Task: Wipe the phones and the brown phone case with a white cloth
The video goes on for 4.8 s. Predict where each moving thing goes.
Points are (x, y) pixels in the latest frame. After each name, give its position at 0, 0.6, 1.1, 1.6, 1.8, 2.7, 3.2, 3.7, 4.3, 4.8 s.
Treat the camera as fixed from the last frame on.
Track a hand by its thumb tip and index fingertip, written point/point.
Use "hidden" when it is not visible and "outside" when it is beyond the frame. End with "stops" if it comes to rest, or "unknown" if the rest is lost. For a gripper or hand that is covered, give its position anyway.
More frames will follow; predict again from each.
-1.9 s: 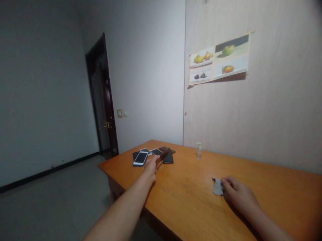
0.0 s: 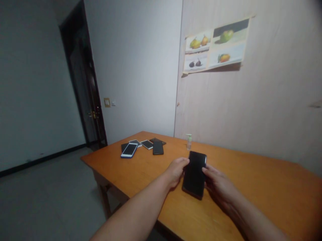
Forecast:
black smartphone: (195, 175) (190, 178) (188, 177) (188, 173) (185, 164) (193, 169) (191, 170) (189, 169) stops
left hand: (192, 160)/(192, 164) (185, 152)/(188, 158) (185, 152)/(186, 158) (185, 150)/(186, 155) (182, 146)/(185, 149) (191, 152)/(192, 161) (189, 151)/(188, 162) (185, 150)/(185, 159) (184, 151)/(185, 160) (182, 149)/(184, 156)
right hand: (201, 169)/(195, 163) (198, 171)/(192, 166) (198, 173)/(191, 168) (202, 164)/(196, 162) (204, 160)/(201, 157) (206, 160)/(201, 172) (204, 157)/(202, 171) (202, 161)/(199, 167) (204, 160)/(201, 169) (202, 161)/(205, 167)

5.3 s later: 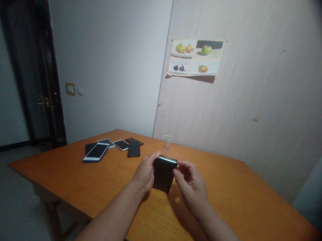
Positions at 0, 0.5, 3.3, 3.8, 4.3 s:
black smartphone: (164, 175) (161, 177) (173, 170) (176, 167) (174, 164)
translucent brown phone case: (169, 159) (168, 162) (140, 154) (137, 157) (137, 157)
left hand: (160, 153)/(161, 158) (160, 151)/(164, 156) (142, 153)/(137, 149) (174, 178)/(168, 161) (169, 179)/(166, 161)
right hand: (176, 171)/(176, 166) (172, 176)/(173, 177) (184, 168)/(185, 174) (183, 168)/(183, 174) unknown

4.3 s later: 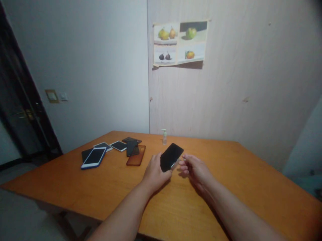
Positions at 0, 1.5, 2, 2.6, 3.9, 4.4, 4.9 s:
black smartphone: (171, 157) (172, 163) (176, 165) stops
white cloth: hidden (188, 162) (182, 164) (172, 166) (170, 166) (170, 166) (177, 167)
left hand: (170, 171)/(165, 154) (168, 169)/(163, 163) (174, 167)/(174, 169) (173, 163)/(173, 166) unknown

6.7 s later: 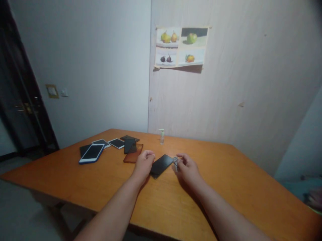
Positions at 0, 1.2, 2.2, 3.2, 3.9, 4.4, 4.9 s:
black smartphone: (162, 165) (146, 184) (138, 184) (138, 180) (135, 184) (139, 180) (144, 178)
white cloth: (176, 163) (171, 170) (165, 170) (147, 182) (155, 172) (152, 179) (145, 183)
left hand: (157, 155)/(155, 155) (152, 193)/(147, 173) (153, 194)/(146, 172) (151, 193)/(146, 171) stops
right hand: (176, 160)/(177, 157) (174, 171)/(170, 171) (165, 178)/(163, 170) (153, 187)/(149, 177) (154, 183)/(154, 172) (153, 188)/(152, 175) (150, 193)/(147, 179)

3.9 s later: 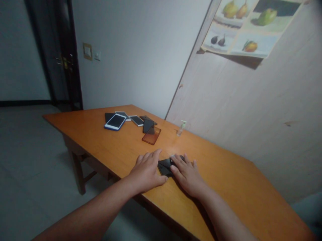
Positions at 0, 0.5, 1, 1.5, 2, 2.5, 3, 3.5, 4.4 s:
black smartphone: (168, 166) (170, 164) (175, 163) (175, 163) (170, 167) (171, 166) (172, 164) stops
white cloth: (172, 159) (168, 165) (161, 165) (160, 165) (175, 159) (180, 160) (185, 165) (187, 166) (173, 167)
right hand: (170, 169)/(169, 158) (169, 174)/(168, 161) (166, 177)/(163, 162) (165, 174)/(161, 162) (174, 164)/(173, 157) (176, 169)/(177, 159) (179, 178)/(180, 164) (182, 176)/(184, 164) (172, 183)/(169, 168)

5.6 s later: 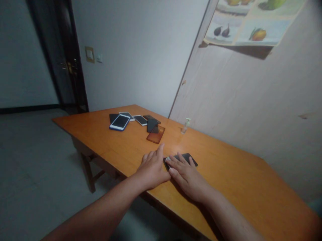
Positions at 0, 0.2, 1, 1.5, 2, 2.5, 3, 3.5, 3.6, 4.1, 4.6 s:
black smartphone: (181, 160) (182, 160) (174, 164) (182, 160) (181, 161) (176, 163) (185, 156) (187, 155) stops
white cloth: (168, 161) (168, 162) (177, 159) (165, 161) (169, 161) (182, 158) hidden hidden hidden hidden hidden
left hand: (169, 174)/(164, 145) (170, 174)/(163, 143) (169, 173)/(165, 145) (170, 173)/(165, 145) (170, 173)/(165, 146) (170, 173)/(169, 156) (175, 164)/(176, 153) (177, 163)/(180, 152) stops
right hand: (170, 171)/(166, 161) (171, 171)/(166, 162) (177, 164)/(176, 156) (171, 169)/(167, 159) (174, 170)/(171, 159) (181, 166)/(180, 157) (194, 158)/(196, 154) (187, 164)/(189, 155) (191, 162)/(196, 155) (193, 163)/(198, 157) (189, 166)/(190, 158)

